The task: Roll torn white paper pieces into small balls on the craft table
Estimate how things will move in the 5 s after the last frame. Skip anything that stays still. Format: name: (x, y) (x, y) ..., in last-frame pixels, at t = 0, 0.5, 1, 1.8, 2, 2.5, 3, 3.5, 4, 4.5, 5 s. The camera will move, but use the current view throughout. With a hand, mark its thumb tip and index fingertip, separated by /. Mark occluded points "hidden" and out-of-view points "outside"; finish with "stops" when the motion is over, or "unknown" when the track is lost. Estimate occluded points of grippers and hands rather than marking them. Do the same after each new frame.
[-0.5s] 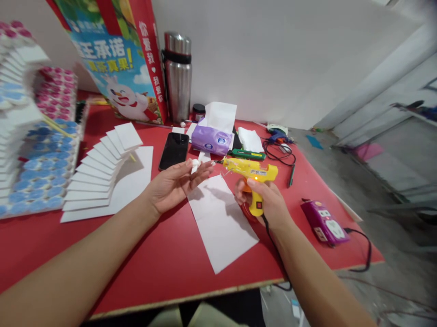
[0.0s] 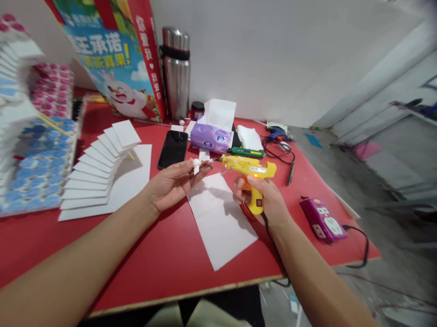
yellow hot glue gun: (253, 173) (254, 172) (253, 172) (253, 172) (253, 172) (253, 172) (259, 171) (254, 173) (254, 172) (260, 166) (258, 165)
small torn white paper piece: (197, 165) (198, 167) (198, 165) (197, 166) (194, 164) (195, 163) (196, 165) (198, 168) (200, 168) (210, 179) (199, 169)
left hand: (196, 163)/(201, 162) (196, 165)/(204, 163) (195, 164)/(203, 162) (194, 164)/(203, 161) (192, 163)/(199, 161) (192, 162)/(196, 160) (195, 164)/(200, 160) (198, 167)/(202, 163) (199, 167)/(204, 165) (210, 179)/(215, 175) (201, 166)/(205, 164)
right hand: (246, 177)/(240, 187) (246, 177)/(240, 187) (245, 178)/(238, 188) (245, 178)/(238, 188) (245, 179)/(238, 188) (245, 178)/(238, 188) (251, 176)/(244, 185) (246, 180)/(239, 191) (246, 180)/(239, 190) (236, 177)/(244, 177) (234, 181)/(242, 177)

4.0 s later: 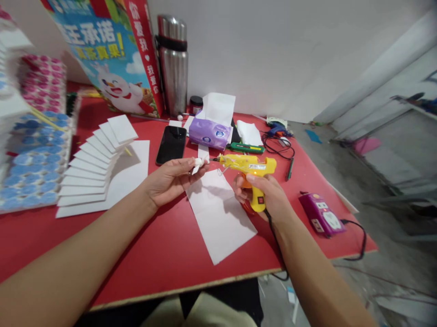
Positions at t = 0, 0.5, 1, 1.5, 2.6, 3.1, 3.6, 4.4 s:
yellow hot glue gun: (253, 167) (261, 161) (258, 161) (231, 171) (293, 150) (297, 157) (249, 171) (245, 175)
small torn white paper piece: (199, 163) (209, 175) (198, 164) (208, 181) (208, 199) (209, 182) (207, 171) (208, 170)
left hand: (198, 163)/(202, 160) (209, 174)/(214, 171) (200, 161)/(203, 159) (209, 180)/(213, 180) (209, 199)/(214, 199) (209, 179)/(212, 177) (210, 168)/(207, 170) (210, 168)/(208, 170)
right hand: (246, 175)/(239, 185) (236, 172)/(243, 173) (233, 176)/(242, 172) (227, 186)/(234, 181) (272, 165)/(283, 160) (283, 155)/(275, 165) (250, 180)/(245, 196) (243, 180)/(244, 198)

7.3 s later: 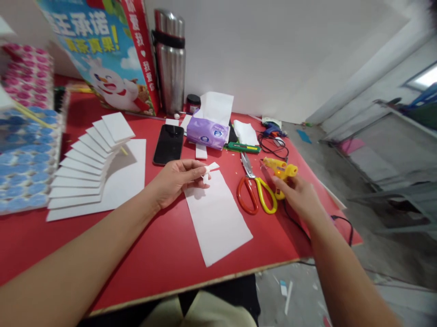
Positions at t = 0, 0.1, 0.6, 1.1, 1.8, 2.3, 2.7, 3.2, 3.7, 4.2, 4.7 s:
left hand: (210, 168)/(208, 173) (211, 168)/(209, 172) (209, 167)/(209, 167) (209, 166)/(209, 167) (211, 168)/(208, 173) (213, 172)/(206, 174) (213, 173)/(205, 172) (213, 173)/(205, 170) (215, 178)/(204, 170) (216, 179)/(202, 175) (208, 161)/(199, 165)
right hand: (272, 178)/(276, 183) (279, 189)/(285, 187) (217, 174)/(208, 169) (218, 177)/(207, 169) (222, 176)/(207, 168) (220, 182)/(205, 170) (218, 183)/(205, 171) (219, 184)/(204, 170) (222, 183)/(205, 172) (218, 185)/(203, 179) (249, 173)/(236, 157)

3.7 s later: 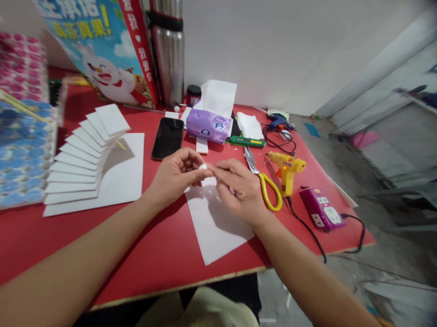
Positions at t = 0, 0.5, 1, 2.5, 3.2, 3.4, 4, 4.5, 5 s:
small torn white paper piece: (206, 173) (206, 174) (203, 164) (211, 166) (225, 173) (223, 173) (219, 177) stops
scissors with red and yellow handles: (257, 173) (257, 173) (257, 173) (267, 189) (243, 197) (241, 198) (261, 184) (250, 183) (251, 181)
left hand: (214, 173)/(203, 165) (216, 174)/(201, 170) (207, 155)/(197, 160) (209, 171)/(208, 164) (222, 181)/(219, 173) (222, 180)/(218, 176) (222, 181)/(217, 172) (222, 188)/(221, 179) (223, 187)/(228, 179)
right hand: (222, 179)/(203, 167) (218, 180)/(202, 175) (251, 168)/(237, 150) (253, 206)/(265, 185) (228, 235)/(242, 193) (228, 227)/(240, 196) (259, 195)/(264, 183) (251, 192)/(256, 185) (220, 182)/(218, 189)

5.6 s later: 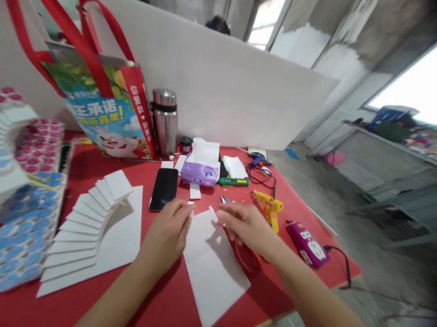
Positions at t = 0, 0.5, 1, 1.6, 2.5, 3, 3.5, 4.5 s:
small torn white paper piece: (191, 212) hidden hidden hidden hidden hidden (170, 221) hidden
purple tissue pack: (200, 173) (200, 171) (184, 164) stops
dark smartphone with timer display: hidden hidden (211, 153) (214, 157) (215, 160) (221, 159) (230, 151) (198, 199)
left hand: (190, 215)/(198, 211) (172, 215)/(178, 213) (173, 215)/(183, 208) (175, 214)/(182, 207) (176, 216)/(183, 201) (174, 218)/(183, 201) (153, 198)/(160, 188) (192, 206)/(197, 201)
right hand: (217, 211)/(215, 211) (202, 157)/(211, 160) (214, 150)/(216, 152) (219, 180)/(218, 166) (215, 176)/(224, 163) (217, 169)/(223, 168) (225, 150)/(226, 152) (189, 238)/(203, 194)

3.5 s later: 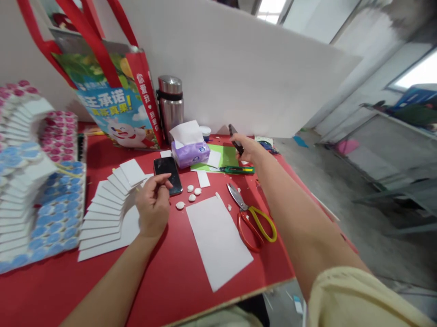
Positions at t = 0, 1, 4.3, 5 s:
dark smartphone with timer display: (236, 140) (206, 186) (211, 191) (211, 191)
left hand: (164, 185)/(170, 176) (200, 193)/(205, 188) (204, 196)/(208, 186) (203, 196)/(208, 187)
right hand: (231, 138)/(232, 141) (198, 220)/(210, 182) (226, 184)/(213, 187) (226, 182)/(213, 187)

